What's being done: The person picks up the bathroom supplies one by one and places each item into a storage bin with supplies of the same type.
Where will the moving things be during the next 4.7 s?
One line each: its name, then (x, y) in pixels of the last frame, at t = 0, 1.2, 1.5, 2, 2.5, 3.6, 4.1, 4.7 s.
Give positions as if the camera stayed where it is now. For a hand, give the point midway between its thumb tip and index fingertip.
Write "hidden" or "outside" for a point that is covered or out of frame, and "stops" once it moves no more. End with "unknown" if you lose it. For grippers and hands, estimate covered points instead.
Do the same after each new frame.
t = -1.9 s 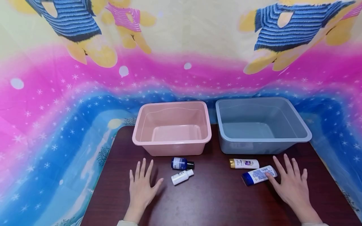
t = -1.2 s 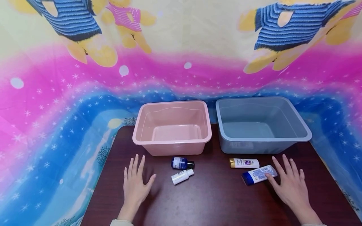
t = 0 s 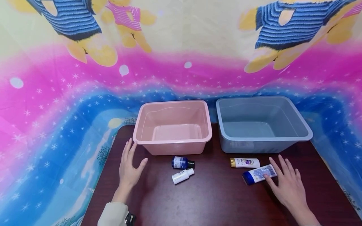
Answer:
left hand: (143, 150) (140, 136) stops
right hand: (271, 167) (263, 168) (259, 169) (250, 174) (239, 175) (211, 175) (201, 177) (189, 176)

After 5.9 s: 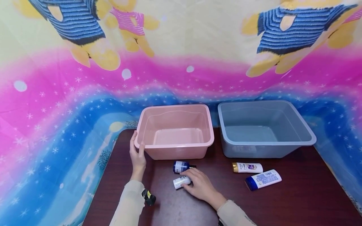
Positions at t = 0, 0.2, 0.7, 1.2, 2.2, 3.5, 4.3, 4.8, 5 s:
small white bottle: (184, 182) (184, 181) (182, 183) (182, 184) (180, 182) (179, 175) (178, 167) (179, 160) (178, 158)
right hand: (182, 181) (182, 182) (182, 184) (180, 185) (178, 183) (177, 175) (176, 168) (176, 161) (176, 158)

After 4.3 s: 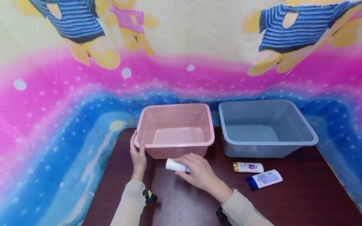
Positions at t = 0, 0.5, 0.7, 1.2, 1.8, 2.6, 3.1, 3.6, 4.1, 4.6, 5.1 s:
small white bottle: (178, 166) (179, 160) (178, 157) (176, 151) (176, 142) (177, 135) (177, 133) (177, 132) (177, 132) (178, 134) (179, 136)
right hand: (177, 168) (176, 161) (176, 157) (174, 151) (174, 143) (176, 135) (176, 133) (176, 133) (176, 133) (177, 135) (177, 137)

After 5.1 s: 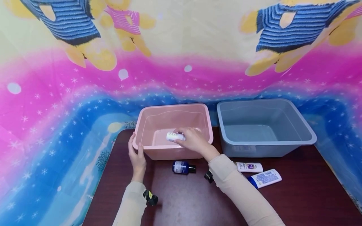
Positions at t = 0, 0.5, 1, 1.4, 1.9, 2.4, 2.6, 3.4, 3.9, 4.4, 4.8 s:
small white bottle: (177, 137) (178, 134) (178, 131) (179, 131) (184, 143) stops
right hand: (175, 138) (177, 134) (177, 131) (178, 131) (178, 130) (179, 131) (178, 131) (183, 141) (183, 152) (181, 163) (182, 167)

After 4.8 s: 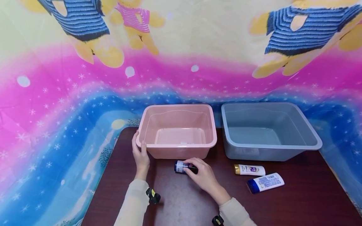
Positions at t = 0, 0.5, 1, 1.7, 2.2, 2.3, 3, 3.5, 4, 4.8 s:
right hand: (186, 167) (187, 167) (186, 166) (186, 165) (185, 167) (185, 167) (185, 167) (185, 167) (183, 168) (177, 168)

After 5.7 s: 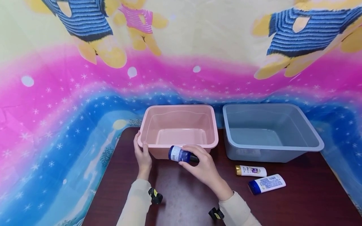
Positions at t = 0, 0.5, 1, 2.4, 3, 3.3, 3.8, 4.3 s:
dark blue bottle with black cap: (183, 156) (182, 149) (180, 143) (183, 132) (185, 129) (187, 129) (189, 127) (189, 127)
right hand: (182, 157) (182, 150) (180, 144) (183, 131) (185, 128) (187, 127) (189, 126) (189, 124)

